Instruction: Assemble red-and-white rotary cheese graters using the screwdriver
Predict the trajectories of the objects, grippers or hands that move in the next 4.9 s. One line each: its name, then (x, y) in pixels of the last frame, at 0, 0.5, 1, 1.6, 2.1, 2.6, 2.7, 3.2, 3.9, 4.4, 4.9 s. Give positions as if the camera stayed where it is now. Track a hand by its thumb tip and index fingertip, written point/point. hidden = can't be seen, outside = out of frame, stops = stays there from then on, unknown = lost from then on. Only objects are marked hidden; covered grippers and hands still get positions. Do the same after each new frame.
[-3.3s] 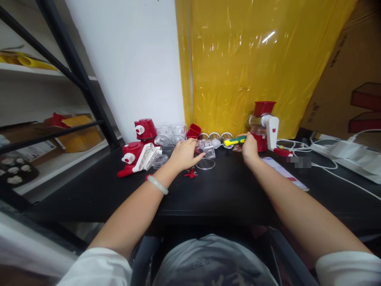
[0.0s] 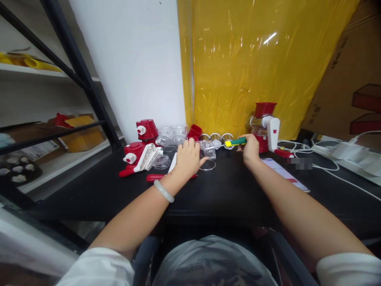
left hand: (208, 157)/(197, 148) (208, 158)/(196, 149) (209, 153)/(200, 146) (214, 158)/(210, 155) (216, 160)/(217, 146) (214, 164)/(219, 143) (213, 165)/(217, 143) (212, 156)/(213, 143) (212, 156)/(213, 143) (214, 156)/(213, 143) (214, 158)/(213, 143)

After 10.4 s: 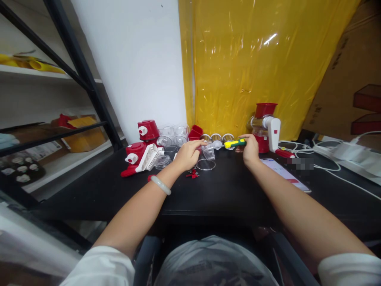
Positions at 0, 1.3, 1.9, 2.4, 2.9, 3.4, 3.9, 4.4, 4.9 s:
left hand: (196, 151)/(207, 145) (195, 152)/(204, 151) (198, 150)/(198, 159) (201, 150)/(204, 155) (201, 150)/(202, 156) (200, 151)/(199, 157) (201, 151)/(200, 158) (200, 149)/(200, 144) (195, 147)/(191, 144)

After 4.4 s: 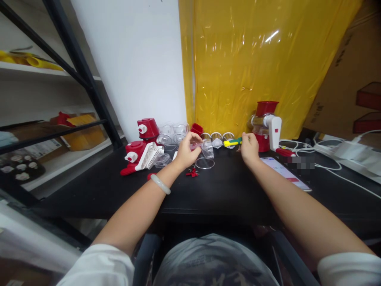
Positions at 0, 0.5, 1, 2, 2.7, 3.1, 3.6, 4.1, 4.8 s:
left hand: (199, 147)/(200, 142) (195, 146)/(190, 143) (184, 136)/(185, 141) (182, 135)/(184, 139) (194, 143)/(188, 137) stops

